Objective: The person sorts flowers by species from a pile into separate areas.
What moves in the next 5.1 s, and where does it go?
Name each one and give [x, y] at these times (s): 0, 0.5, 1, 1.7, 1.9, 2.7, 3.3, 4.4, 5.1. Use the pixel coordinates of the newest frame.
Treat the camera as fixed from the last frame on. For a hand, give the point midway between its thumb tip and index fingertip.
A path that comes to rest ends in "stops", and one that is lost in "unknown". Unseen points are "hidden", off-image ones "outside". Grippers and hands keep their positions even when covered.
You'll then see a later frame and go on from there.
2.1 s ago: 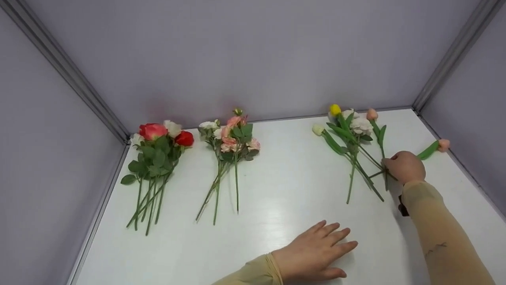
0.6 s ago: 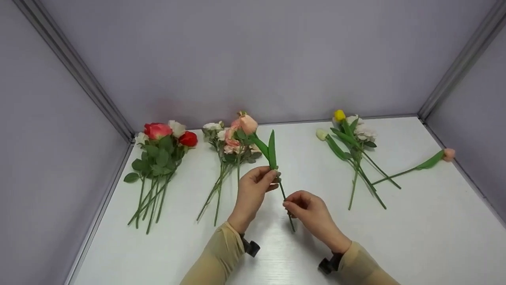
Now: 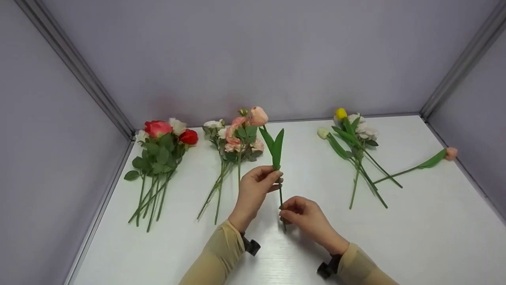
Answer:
pink tulip with spread leaves: [277, 165] [278, 166] [293, 160] [305, 161] stops
yellow tulip: [362, 147] [362, 147] [362, 147] [362, 147] [362, 147] [362, 147] [363, 147] [269, 161] [274, 163]
right hand: [281, 209] [281, 209] [295, 191] [308, 181] [321, 173] unknown

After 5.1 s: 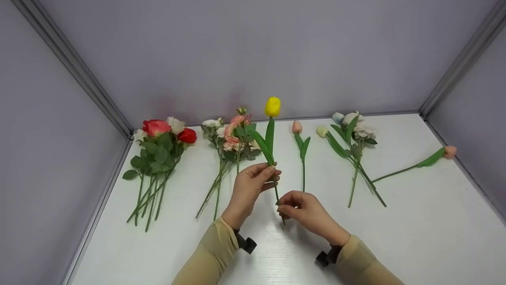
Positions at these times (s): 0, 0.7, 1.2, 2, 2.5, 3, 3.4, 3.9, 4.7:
yellow tulip: [272, 162] [274, 163] [296, 161] stops
blue and white tulip: [353, 151] [353, 151] [353, 151] [353, 151] [353, 154] [358, 147] [305, 135] [258, 156] [265, 169]
left hand: [276, 166] [276, 165] [295, 213] [310, 220] [339, 230] [326, 211] [291, 164] [262, 157] [269, 174]
right hand: [279, 205] [282, 201] [311, 186] [344, 167] [367, 176] [366, 173] [319, 183] [282, 204] [275, 213]

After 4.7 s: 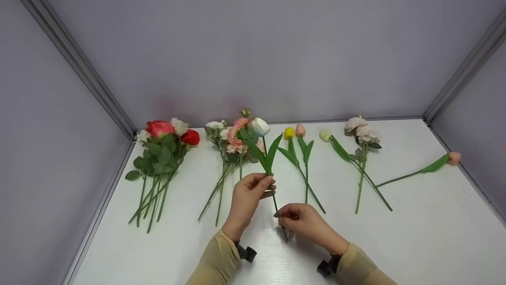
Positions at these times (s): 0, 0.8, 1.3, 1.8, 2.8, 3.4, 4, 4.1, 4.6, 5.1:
blue and white tulip: [269, 172] [270, 171] [310, 150] [310, 160] stops
pink tulip with overlapping leaves: [421, 172] [421, 172] [421, 172] [421, 172] [425, 172] [420, 167] [358, 147] [334, 152] [285, 173] [286, 174]
left hand: [273, 177] [274, 175] [298, 208] [308, 225] unknown
right hand: [278, 217] [284, 209] [321, 178] [323, 183] [406, 180] [418, 180] [362, 166] [340, 172] [292, 195] [285, 206]

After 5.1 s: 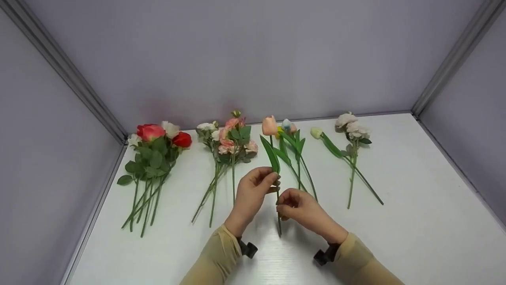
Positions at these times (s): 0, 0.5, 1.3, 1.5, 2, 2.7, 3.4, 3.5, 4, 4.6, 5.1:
pink tulip with overlapping leaves: [277, 172] [266, 163] [265, 166] [268, 166] [312, 151] [310, 158] stops
cream tulip: [342, 157] [342, 157] [342, 157] [342, 157] [342, 157] [342, 157] [342, 157] [342, 158] [343, 157] [312, 137] [269, 157]
left hand: [277, 171] [268, 163] [268, 167] [270, 166] [300, 208] [309, 231] [342, 218] [347, 220] [348, 221] [302, 166] [273, 157]
right hand: [278, 204] [271, 214] [270, 211] [274, 206] [316, 177] [321, 179] [364, 180] [363, 181] [362, 182] [322, 174] [284, 193]

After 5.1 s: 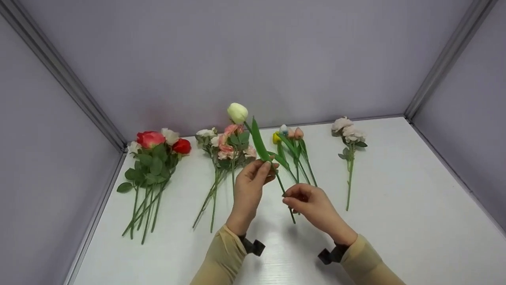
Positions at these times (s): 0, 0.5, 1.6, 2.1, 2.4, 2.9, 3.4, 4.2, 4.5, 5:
cream tulip: [269, 161] [263, 169] [267, 171] [268, 173] [267, 173] [281, 170] [322, 156] [317, 164] stops
left hand: [272, 161] [266, 169] [268, 173] [269, 175] [269, 175] [281, 174] [308, 212] [308, 221] unknown
right hand: [284, 197] [280, 204] [275, 209] [276, 211] [276, 209] [286, 199] [321, 176] [320, 177] [343, 166] [355, 164]

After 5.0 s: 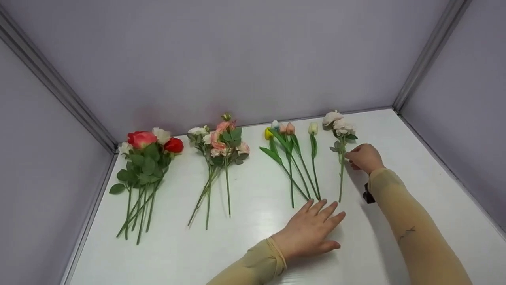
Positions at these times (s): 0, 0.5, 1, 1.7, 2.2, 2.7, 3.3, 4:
pale pink peony stem: [342, 144] [345, 145] [350, 136] [287, 147] [280, 151] [279, 152] [285, 150] [222, 149]
left hand: [341, 227] [339, 229] [312, 206] [290, 201] [292, 206] [293, 206] [291, 205] [232, 195]
right hand: [346, 156] [345, 161] [345, 150] [289, 169] [285, 173] [285, 174] [288, 170] [260, 181]

